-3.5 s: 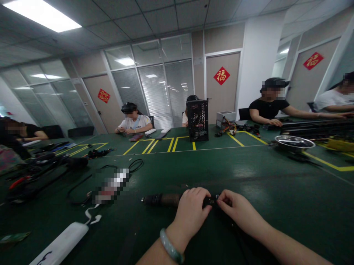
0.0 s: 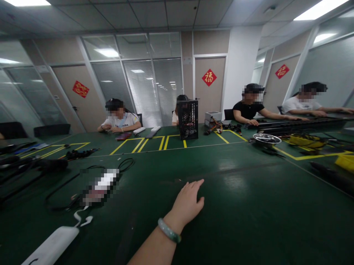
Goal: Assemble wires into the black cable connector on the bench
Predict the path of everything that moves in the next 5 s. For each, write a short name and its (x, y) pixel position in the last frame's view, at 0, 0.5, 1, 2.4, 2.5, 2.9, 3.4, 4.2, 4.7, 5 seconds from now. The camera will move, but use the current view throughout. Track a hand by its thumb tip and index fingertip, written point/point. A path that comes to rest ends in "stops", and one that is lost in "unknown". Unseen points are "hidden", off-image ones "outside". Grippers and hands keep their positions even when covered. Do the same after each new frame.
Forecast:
black corded electric screwdriver: hidden hidden (257, 182) (174, 191) stops
left hand: (203, 200)/(204, 181) (204, 200)/(204, 181) (204, 196)/(205, 179) (200, 194)/(202, 189) (199, 194)/(202, 189) (200, 194)/(203, 191) stops

